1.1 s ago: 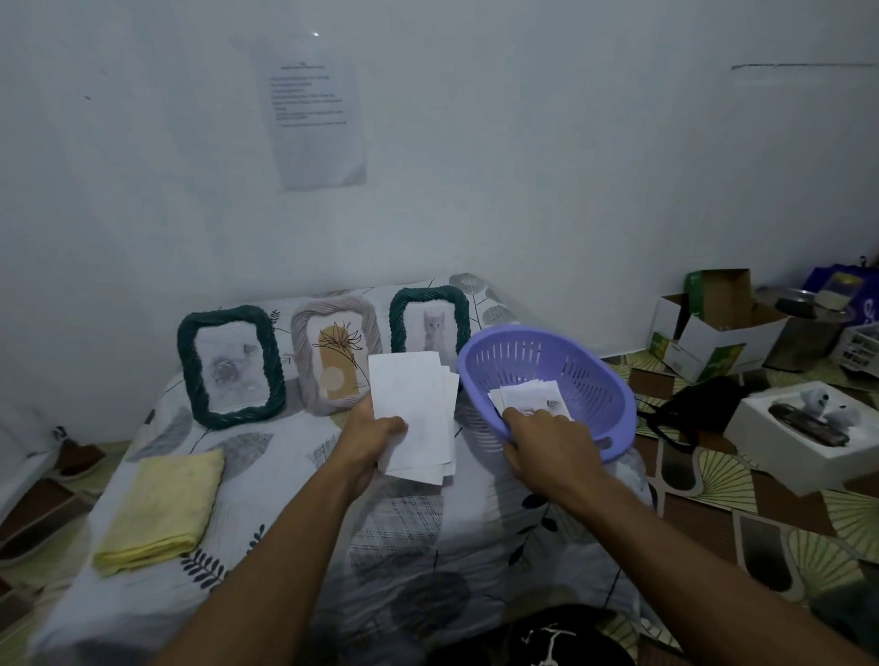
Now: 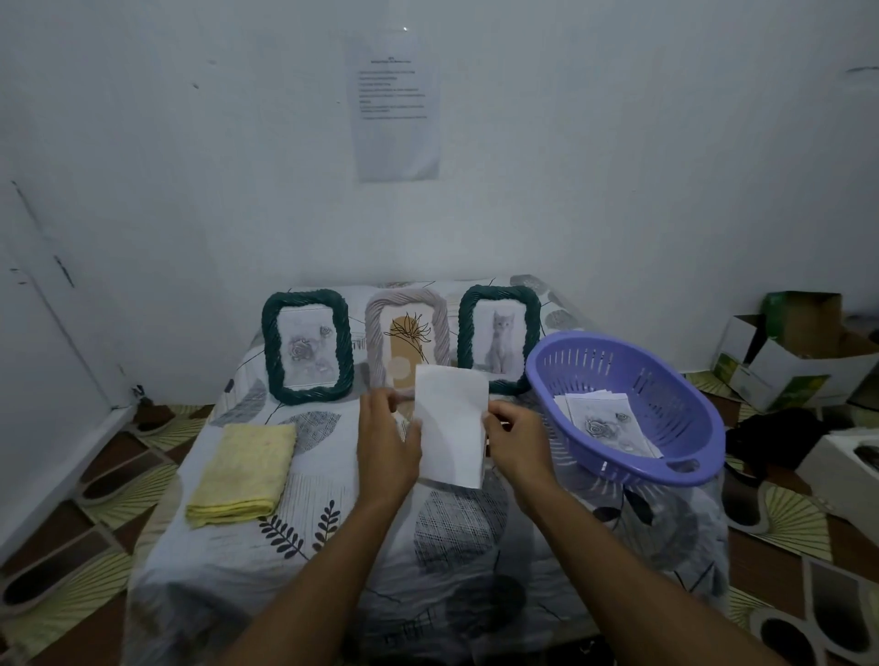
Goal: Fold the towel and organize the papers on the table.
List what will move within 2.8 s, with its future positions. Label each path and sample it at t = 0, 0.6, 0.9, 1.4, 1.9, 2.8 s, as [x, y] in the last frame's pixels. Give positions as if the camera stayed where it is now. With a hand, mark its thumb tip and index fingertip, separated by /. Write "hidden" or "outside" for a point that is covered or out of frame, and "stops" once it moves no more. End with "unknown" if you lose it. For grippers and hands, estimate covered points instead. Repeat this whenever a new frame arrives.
stack of white printed papers: [450, 424] [440, 421] [442, 416] [474, 391] [613, 409] [604, 424]
left hand: [417, 420]/[409, 401] [423, 415]/[435, 401] [414, 410]/[427, 396] [438, 392]/[457, 390] [562, 416]/[545, 383] [556, 414]/[543, 381]
right hand: [486, 415]/[469, 406] [474, 409]/[468, 390] [475, 409]/[467, 392] [509, 372]/[499, 380] [640, 397]/[644, 402] [614, 401]/[622, 398]

